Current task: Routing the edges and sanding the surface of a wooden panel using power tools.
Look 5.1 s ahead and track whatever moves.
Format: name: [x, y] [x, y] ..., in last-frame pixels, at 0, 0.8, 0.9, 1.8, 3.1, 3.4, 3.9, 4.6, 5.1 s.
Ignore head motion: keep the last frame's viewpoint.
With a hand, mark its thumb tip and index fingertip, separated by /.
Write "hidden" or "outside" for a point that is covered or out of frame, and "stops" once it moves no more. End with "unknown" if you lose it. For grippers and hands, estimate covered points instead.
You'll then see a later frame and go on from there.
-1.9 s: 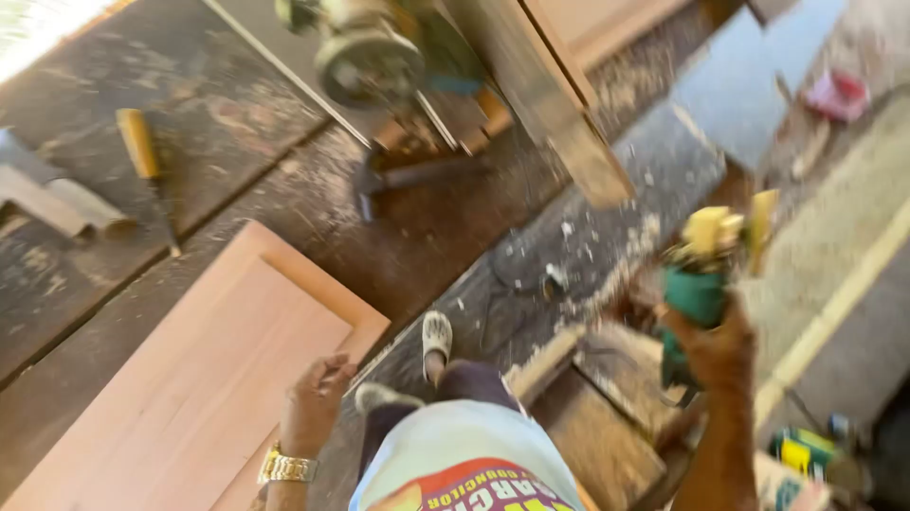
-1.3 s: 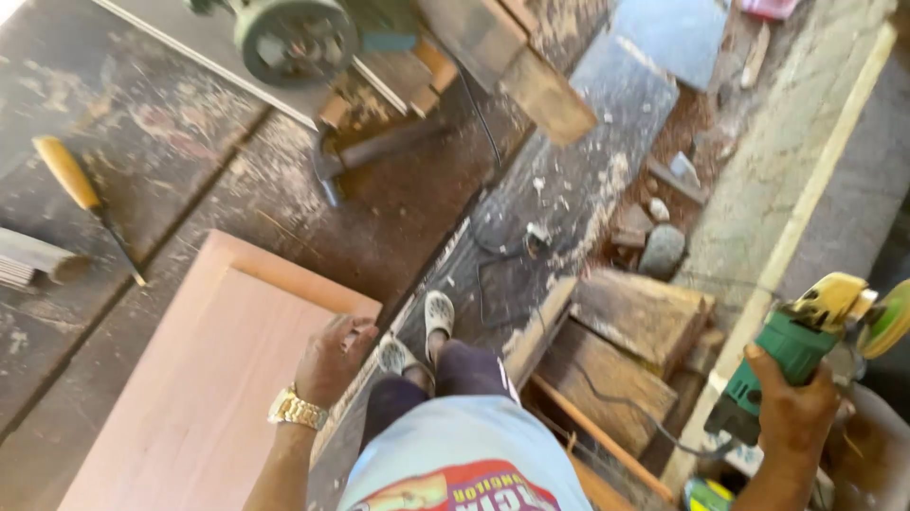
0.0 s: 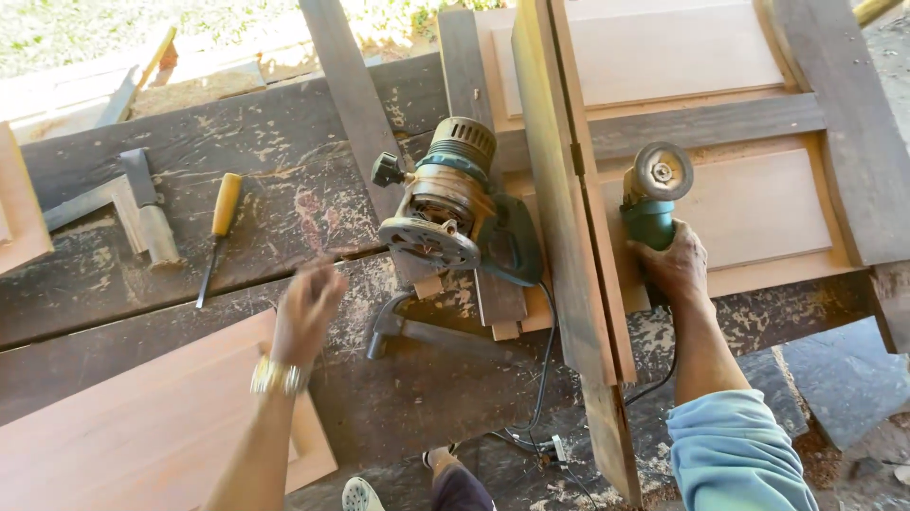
green angle grinder with sanding disc: [650, 220] [660, 236] [660, 236] hidden hidden hidden hidden hidden hidden
blue electric wood router: [452, 192] [466, 206] [472, 219] [480, 427] [444, 376] [425, 375] [443, 368] [455, 374] [452, 379]
raised wooden panel with a dark knot: [107, 451] [107, 451] [107, 451] [182, 459] [108, 472] stops
left hand: [341, 282]/[334, 271] [414, 198]/[404, 187] [406, 206]/[398, 193] outside/[186, 479] [358, 417]/[360, 383] [357, 404]/[366, 390] [375, 403]/[380, 386] [383, 408]/[388, 393] [380, 413]/[384, 399]
right hand: [632, 243]/[669, 221] [677, 406]/[682, 393] [645, 370]/[655, 354] outside outside/[421, 484] [376, 510]/[405, 492] [388, 498]/[435, 471] [410, 492]/[431, 480] [408, 500]/[427, 482]

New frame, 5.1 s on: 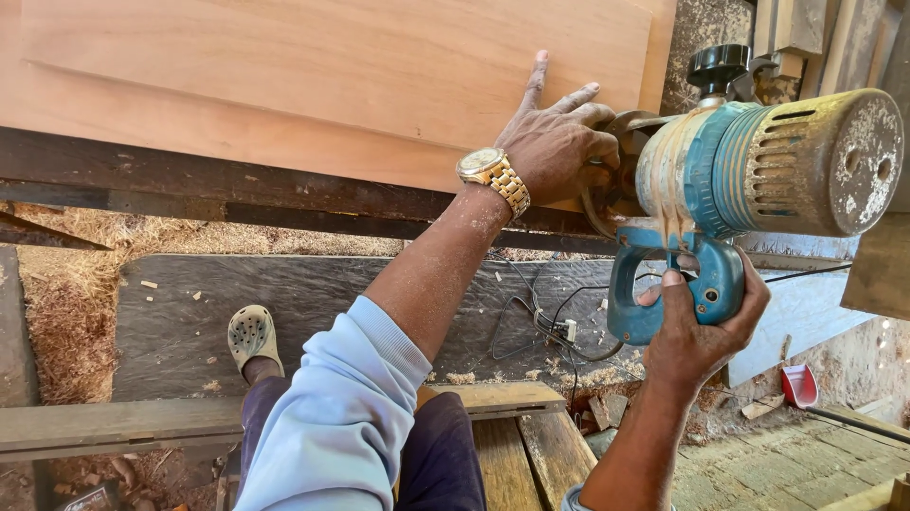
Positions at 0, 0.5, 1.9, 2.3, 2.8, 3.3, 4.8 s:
blue electric wood router: [718, 170] [714, 169] [708, 147] [708, 130] [711, 112] [713, 100] [719, 56]
left hand: [605, 182]/[608, 167] [600, 178]/[601, 169] [582, 163]/[604, 145] [596, 158]/[598, 133] [595, 142]/[592, 43] [595, 134]/[592, 43] [584, 80]/[598, 69]
right hand: [671, 274]/[732, 256] [668, 271]/[723, 259] [672, 251]/[724, 239] [673, 239]/[723, 224] [672, 224]/[728, 200] [675, 215]/[727, 198] [679, 178]/[737, 154]

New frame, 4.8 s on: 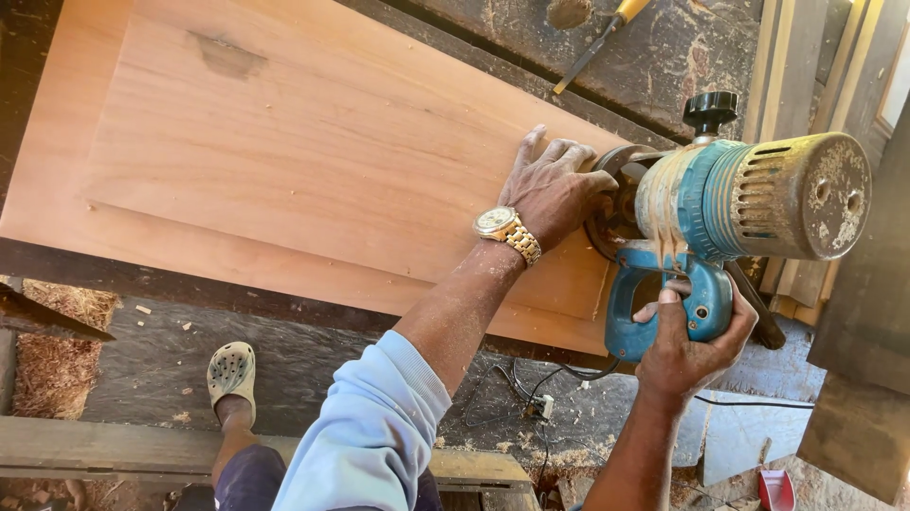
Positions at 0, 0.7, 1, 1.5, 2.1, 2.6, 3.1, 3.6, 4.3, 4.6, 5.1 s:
blue electric wood router: [711, 199] [711, 190] [714, 181] [701, 174] [767, 271] [743, 344] [713, 384] [701, 396] [733, 320] [717, 304] [709, 303]
raised wooden panel with a dark knot: [348, 159] [348, 159] [348, 159] [348, 159] [348, 159] [348, 159] [436, 156] [469, 198] [483, 156] stops
left hand: [598, 193]/[610, 186] [603, 189]/[616, 179] [601, 184]/[614, 171] [595, 182]/[612, 167] [562, 154]/[590, 138] [571, 147]/[600, 108] [239, 154]/[178, 86] [276, 241]/[259, 194] [618, 282]/[654, 247] [636, 273]/[656, 263] [634, 260]/[648, 257]
right hand: [670, 291]/[720, 280] [671, 281]/[714, 273] [675, 273]/[720, 265] [648, 271]/[668, 257] [713, 366]/[735, 353] [688, 432]/[700, 431] [636, 455]/[641, 460] [616, 462]/[632, 465] [640, 356]/[652, 364] [630, 339]/[649, 349] [619, 333]/[648, 344]

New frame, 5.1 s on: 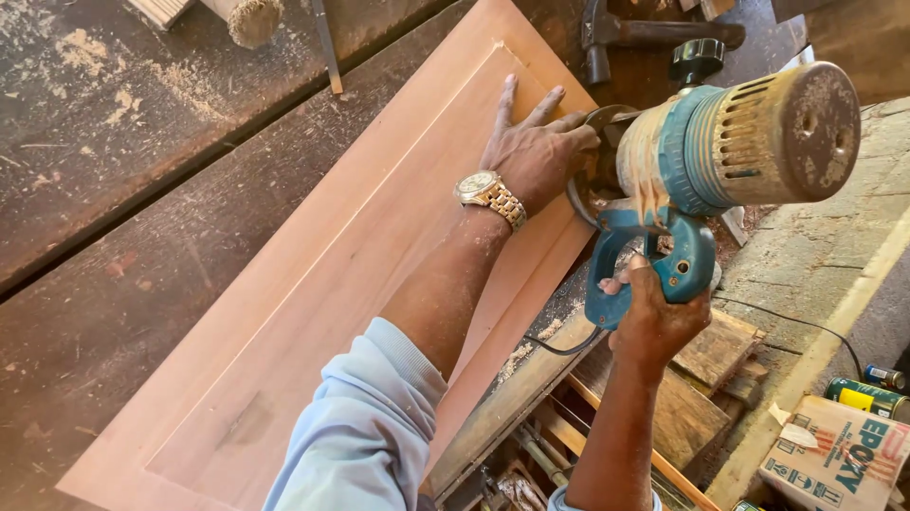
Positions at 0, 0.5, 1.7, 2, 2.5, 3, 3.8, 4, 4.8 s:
blue electric wood router: [692, 150] [690, 153] [699, 162] [683, 170] [657, 191] [621, 221] [519, 287] [485, 314] [399, 445]
left hand: [583, 162]/[591, 144] [578, 155]/[599, 143] [593, 166]/[599, 153] [578, 175]/[587, 163] [558, 191]/[568, 179] [526, 216]/[534, 205] [440, 277]/[454, 264] [414, 297]/[427, 285] [332, 394]/[340, 382]
right hand: [639, 256]/[670, 236] [638, 257]/[668, 238] [629, 273]/[661, 252] [614, 282]/[645, 261] [588, 305]/[635, 278] [558, 332]/[601, 305] [473, 397]/[507, 374] [440, 423]/[476, 398] outside

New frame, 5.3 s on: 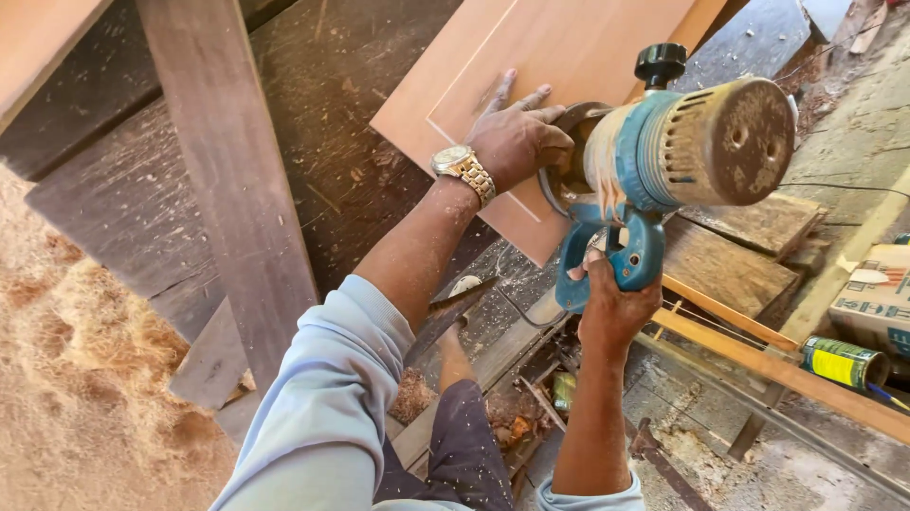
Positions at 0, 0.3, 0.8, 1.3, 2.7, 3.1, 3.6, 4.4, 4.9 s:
blue electric wood router: [650, 153] [643, 160] [646, 173] [645, 175] [649, 171] [655, 157] [666, 133] [704, 75] [727, 28]
left hand: [561, 158]/[569, 150] [555, 168]/[560, 158] [550, 167]/[560, 166] [547, 175]/[561, 163] [550, 173]/[561, 160] [555, 165]/[566, 152] [568, 143]/[579, 134] [607, 97]/[614, 88] [626, 53]/[635, 47]
right hand: [597, 252]/[624, 230] [587, 263]/[609, 244] [582, 273]/[608, 252] [580, 274]/[606, 252] [584, 268]/[607, 252] [590, 255]/[618, 234] [609, 231]/[633, 211] [651, 171]/[678, 151] [676, 130]/[699, 111]

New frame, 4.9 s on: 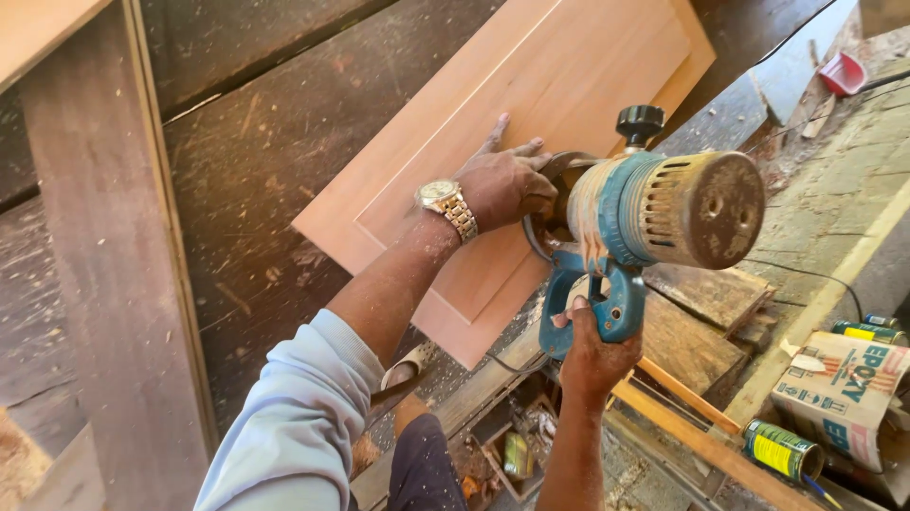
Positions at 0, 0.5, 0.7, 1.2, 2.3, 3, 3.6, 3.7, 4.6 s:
blue electric wood router: [631, 209] [665, 152] [678, 129] [712, 72] [752, 13] [751, 7] [809, 53] [813, 68] [800, 76]
raised wooden panel with a dark knot: [515, 142] [515, 142] [515, 142] [515, 142] [515, 142] [515, 142] [502, 124] [489, 133] [411, 239]
left hand: [540, 209]/[550, 202] [571, 160]/[583, 154] [586, 140]/[595, 138] [618, 92]/[626, 88] [662, 40]/[671, 35] [674, 31]/[669, 36] [438, 94]/[397, 65] [424, 104]/[376, 81] [375, 340]/[393, 377]
right hand: [582, 299]/[605, 281] [616, 242]/[643, 225] [631, 221]/[653, 206] [668, 169]/[695, 148] [715, 108]/[736, 90] [716, 96]/[735, 79] [774, 133]/[797, 119] [776, 145]/[799, 130] [766, 166]/[773, 145]

